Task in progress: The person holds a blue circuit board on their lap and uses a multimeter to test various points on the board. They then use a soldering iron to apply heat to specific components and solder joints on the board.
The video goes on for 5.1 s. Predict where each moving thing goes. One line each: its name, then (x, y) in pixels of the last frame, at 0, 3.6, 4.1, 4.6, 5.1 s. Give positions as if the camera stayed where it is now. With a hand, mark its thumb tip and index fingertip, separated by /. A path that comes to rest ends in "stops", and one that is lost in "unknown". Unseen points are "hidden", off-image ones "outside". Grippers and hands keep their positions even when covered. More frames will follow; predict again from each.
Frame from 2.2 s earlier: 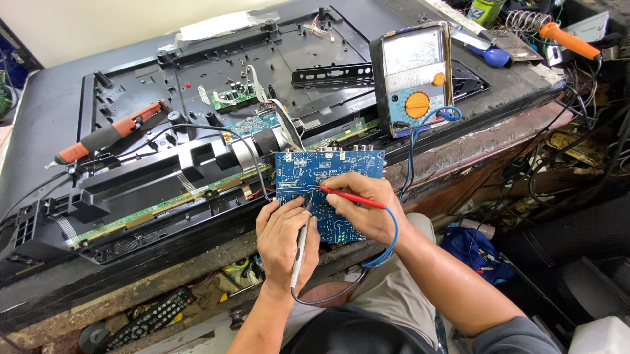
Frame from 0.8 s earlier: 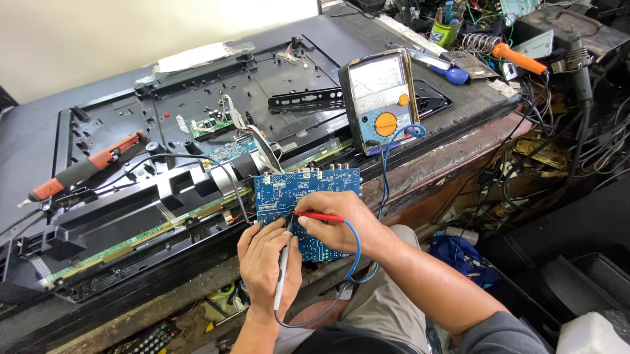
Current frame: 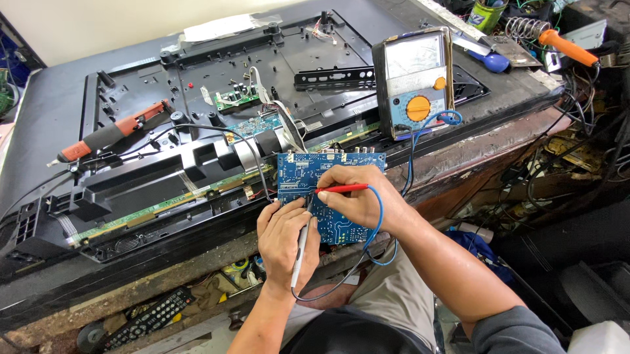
orange soldering iron: (553, 38) hidden (374, 215) (373, 213) (393, 212)
small blue solder spool: hidden (204, 288) (266, 276) (337, 263) (279, 246)
left hand: (314, 217)/(311, 218) (224, 269)/(219, 277) (359, 262)/(351, 263) (361, 258)/(350, 261) (302, 226)/(298, 232)
right hand: (321, 194)/(321, 193) (584, 84)/(578, 81) (359, 266)/(367, 240) (364, 248)/(364, 239) (388, 250)/(385, 234)

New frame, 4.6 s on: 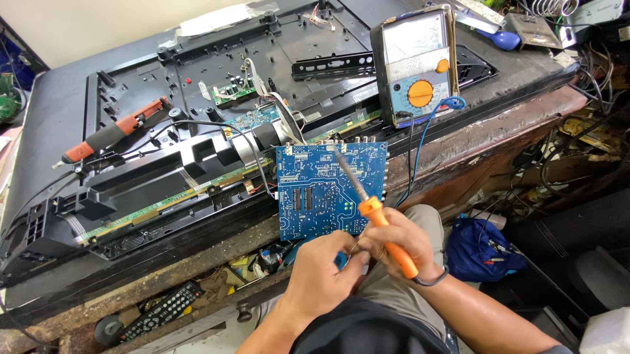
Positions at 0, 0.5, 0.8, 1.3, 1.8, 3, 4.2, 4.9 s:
orange soldering iron: (373, 210) (392, 210) (381, 236) (368, 241) (360, 239) (358, 235) stops
small blue solder spool: (341, 260) (281, 245) (274, 222) (278, 216) (280, 215) (281, 215) (282, 214) (241, 218)
left hand: (364, 255)/(353, 258) (303, 224)/(299, 230) (288, 198)/(286, 210) (292, 196)/(290, 207) (296, 195)/(293, 207) (297, 196)/(295, 203) (299, 194)/(297, 203) (256, 193)/(256, 205)
right hand: (366, 244)/(367, 236) (392, 246)/(388, 230) (382, 277)/(382, 250) (375, 270)/(369, 253) (367, 269)/(361, 252) (362, 261)/(359, 244) (364, 261)/(368, 238) (370, 265)/(373, 238)

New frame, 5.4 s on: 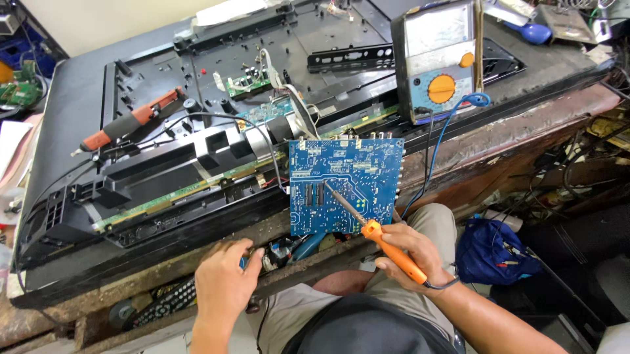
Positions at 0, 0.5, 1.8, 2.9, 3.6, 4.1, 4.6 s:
blue circuit board: (344, 186) (344, 186) (339, 188) (374, 133) (390, 86) (390, 101) (376, 138)
orange soldering iron: (373, 231) (393, 223) (419, 179) (506, 118) (528, 32) (521, 64) (488, 130)
left hand: (259, 253)/(251, 245) (281, 207)/(301, 196) (308, 184)/(314, 177) (346, 132)/(350, 128) (348, 106)/(351, 103) (347, 110)/(351, 105) (345, 127)/(344, 124)
right hand: (379, 264)/(385, 238) (407, 254)/(410, 228) (446, 197)/(438, 176) (449, 174)/(500, 151) (480, 93)/(539, 57) (473, 128)/(526, 98) (434, 183)/(472, 165)

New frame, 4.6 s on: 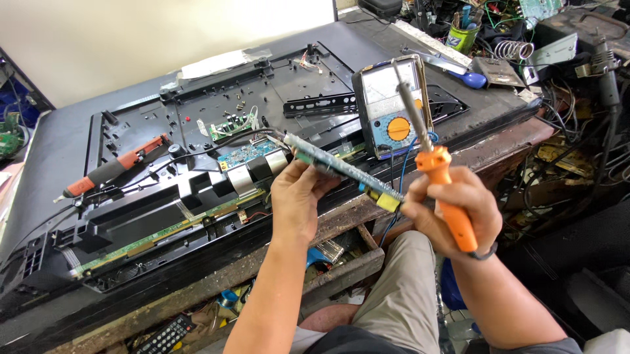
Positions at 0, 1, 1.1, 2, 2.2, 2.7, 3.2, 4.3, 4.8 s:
blue circuit board: (346, 172) (322, 215) (314, 217) (302, 221) (299, 221) (295, 223) stops
orange soldering iron: (434, 161) (369, 264) (361, 267) (374, 192) (365, 187) (358, 189) (356, 190) (353, 198) (352, 200)
left hand: (321, 164)/(320, 161) (300, 201)/(303, 197) (301, 205)/(303, 206) (298, 209)/(298, 206) (297, 211)/(301, 204) (293, 212)/(298, 203) (291, 215)/(293, 206) stops
right hand: (398, 208)/(425, 191) (356, 287)/(366, 285) (356, 295)/(361, 286) (396, 196)/(391, 182) (386, 190)/(381, 173) (376, 191)/(374, 174) (375, 192)/(371, 174) (371, 206)/(369, 186) (369, 208)/(367, 189)

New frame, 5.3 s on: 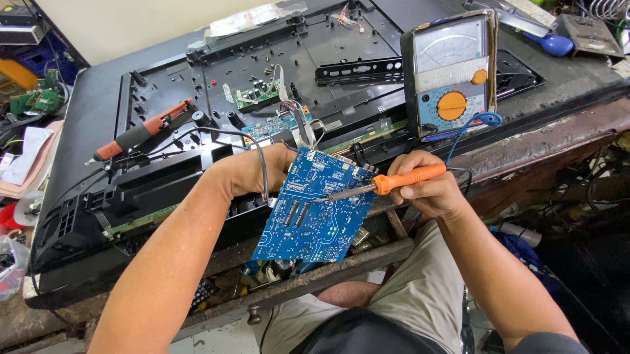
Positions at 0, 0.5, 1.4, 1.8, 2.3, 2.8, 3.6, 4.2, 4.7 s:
left hand: (313, 198)/(322, 189) (307, 205)/(314, 197) (310, 200)/(310, 196) (311, 199)/(310, 194) (311, 194)/(308, 191) (303, 190)/(312, 195) (303, 196)/(315, 199) (310, 196)/(316, 199) (310, 195)/(311, 197)

